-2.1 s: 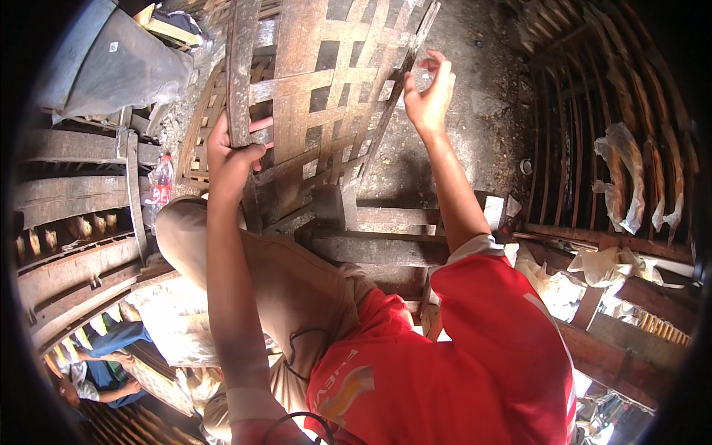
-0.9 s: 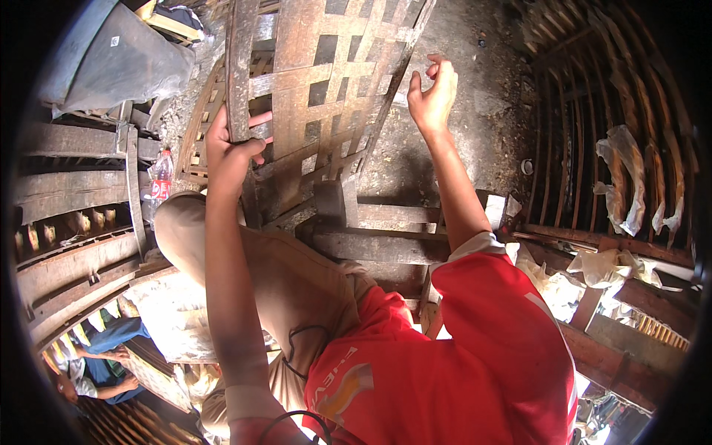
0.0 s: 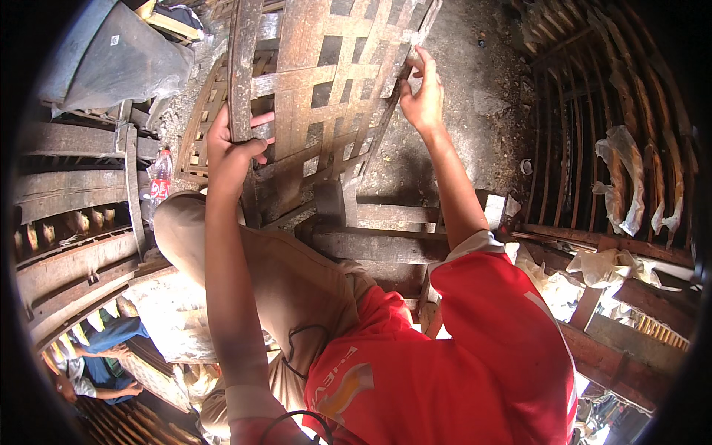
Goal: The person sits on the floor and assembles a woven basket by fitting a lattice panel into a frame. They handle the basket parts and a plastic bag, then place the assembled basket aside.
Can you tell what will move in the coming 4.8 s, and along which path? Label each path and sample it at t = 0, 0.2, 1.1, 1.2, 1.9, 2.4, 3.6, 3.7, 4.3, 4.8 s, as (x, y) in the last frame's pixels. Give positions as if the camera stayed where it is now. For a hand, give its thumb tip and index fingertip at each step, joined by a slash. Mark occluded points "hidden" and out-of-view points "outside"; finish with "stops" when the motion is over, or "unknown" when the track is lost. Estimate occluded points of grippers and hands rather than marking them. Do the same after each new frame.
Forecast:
left hand: (260, 139)/(252, 97) (260, 138)/(250, 95) (257, 142)/(244, 110) (258, 142)/(247, 107) (260, 141)/(246, 97) (259, 139)/(247, 98) (259, 140)/(246, 97) (258, 141)/(247, 101) (260, 143)/(249, 111) (259, 143)/(250, 109)
right hand: (407, 81)/(414, 56) (415, 78)/(432, 55) (420, 76)/(438, 58) (420, 78)/(442, 51) (419, 77)/(433, 56) (417, 75)/(435, 48) (412, 77)/(436, 45) (418, 76)/(444, 46) (420, 73)/(420, 66) (432, 69)/(427, 70)

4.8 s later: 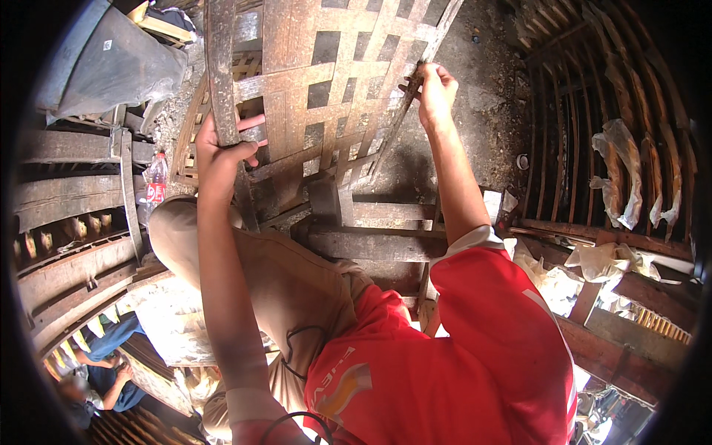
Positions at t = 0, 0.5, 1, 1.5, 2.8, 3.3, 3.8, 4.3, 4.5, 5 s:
left hand: (252, 144)/(241, 110) (251, 144)/(239, 109) (251, 148)/(240, 113) (252, 145)/(243, 107) (250, 143)/(236, 96) (251, 143)/(238, 100) (251, 144)/(238, 97) (250, 145)/(241, 102) stops
right hand: (425, 65)/(420, 67) (422, 67)/(418, 63) (430, 66)/(426, 60) (426, 72)/(446, 56) (403, 82)/(411, 56) (404, 79)/(420, 51) (401, 77)/(419, 48) (408, 72)/(426, 47) (410, 76)/(421, 52) (413, 73)/(426, 53)

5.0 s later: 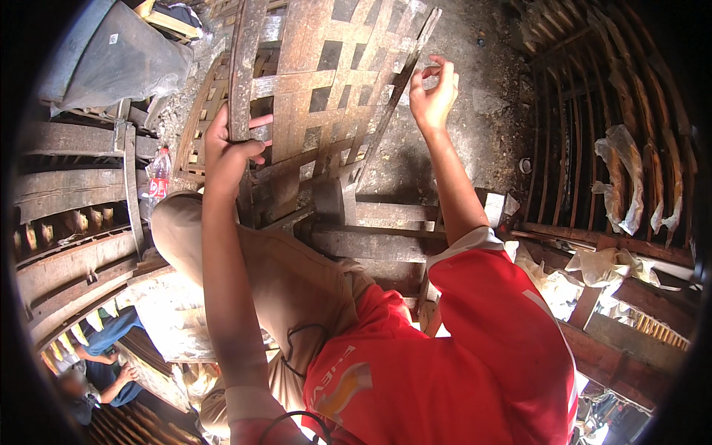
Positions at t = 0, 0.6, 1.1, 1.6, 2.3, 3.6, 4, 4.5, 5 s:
woven bamboo lattice panel: (320, 98) (323, 101) (324, 102) (325, 104) (323, 103) (313, 92) (308, 92) (304, 88) (303, 88)
left hand: (257, 143)/(252, 99) (258, 145)/(254, 98) (258, 145)/(257, 100) (259, 147)/(259, 103) (258, 148)/(258, 104) (251, 143)/(240, 97) (249, 142)/(234, 96) stops
right hand: (419, 76)/(432, 56) (420, 77)/(436, 54) (426, 76)/(439, 53) (423, 79)/(435, 55) (425, 68)/(443, 42) (402, 85)/(405, 61) (399, 89)/(399, 70) (400, 88)/(403, 69) (397, 86)/(402, 63)

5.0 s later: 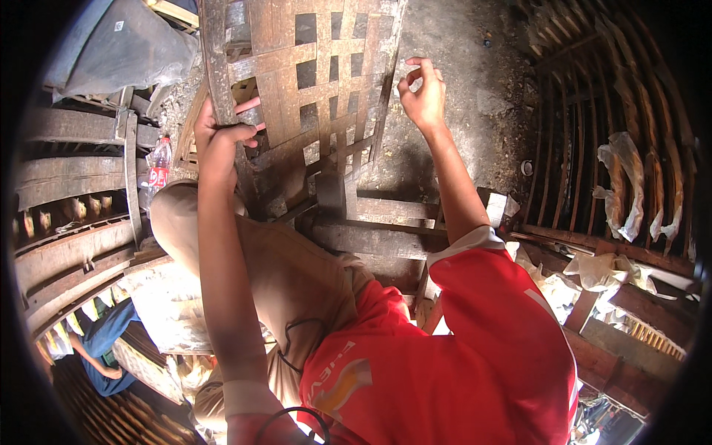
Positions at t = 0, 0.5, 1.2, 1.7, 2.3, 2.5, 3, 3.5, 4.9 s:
woven bamboo lattice panel: (308, 78) (306, 78) (309, 79) (313, 78) (312, 78) (308, 77) (299, 78) (299, 79) (287, 78)
left hand: (250, 128)/(236, 87) (249, 127)/(236, 84) (250, 127)/(236, 83) (252, 129)/(240, 84) (251, 127)/(239, 86) (250, 126)/(237, 85) (245, 127)/(229, 86) (244, 127)/(229, 86) (238, 124)/(222, 91)
right hand: (403, 81)/(409, 58) (400, 81)/(403, 61) (397, 85)/(400, 57) (401, 83)/(403, 57) (402, 74)/(401, 54) (403, 80)/(404, 60) (398, 85)/(397, 64) (395, 83)/(398, 61) (378, 108)/(385, 99)

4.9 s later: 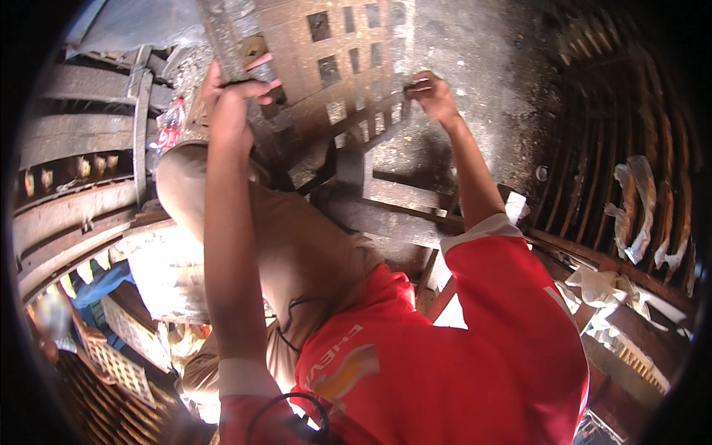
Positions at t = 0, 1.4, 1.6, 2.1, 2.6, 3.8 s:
woven bamboo lattice panel: (318, 47) (339, 54) (329, 62) (298, 63) (276, 53) (355, 16)
left hand: (263, 85)/(250, 50) (296, 61)/(288, 50) (283, 60)/(274, 46) (233, 71)/(205, 47) (239, 70)/(213, 51) (315, 66)/(292, 42)
right hand: (406, 91)/(414, 82) (291, 125)/(287, 121) (357, 68)/(349, 62) (286, 153)/(276, 132) (273, 179)/(271, 135) (358, 96)/(361, 59)

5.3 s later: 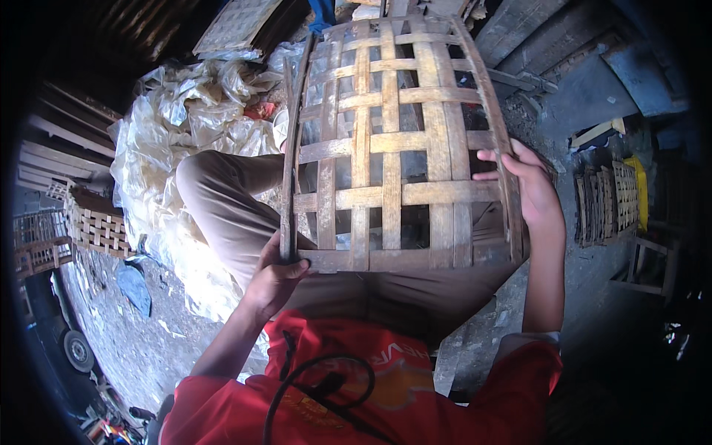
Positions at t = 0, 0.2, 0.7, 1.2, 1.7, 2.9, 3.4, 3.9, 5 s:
woven bamboo lattice panel: (395, 142) (367, 128) (359, 119) stops
translucent plastic bag: hidden hidden hidden (170, 182) (139, 193) (139, 281) (110, 142) (341, 20) (452, 125)
left hand: (308, 266)/(303, 228) (315, 246)/(302, 220) (289, 180)/(271, 157) (177, 194)/(156, 184) (104, 213)/(103, 212) (97, 292)/(85, 287) (47, 142)/(48, 130) outside (364, 107)/(353, 57)
right hand: (503, 156)/(490, 138) (456, 113)/(450, 116) (441, 154)/(443, 143) (445, 132)/(443, 117) (454, 137)/(449, 120) (465, 131)/(458, 111) (446, 135)/(440, 102) (420, 122)/(458, 51) (482, 75)/(480, 86)

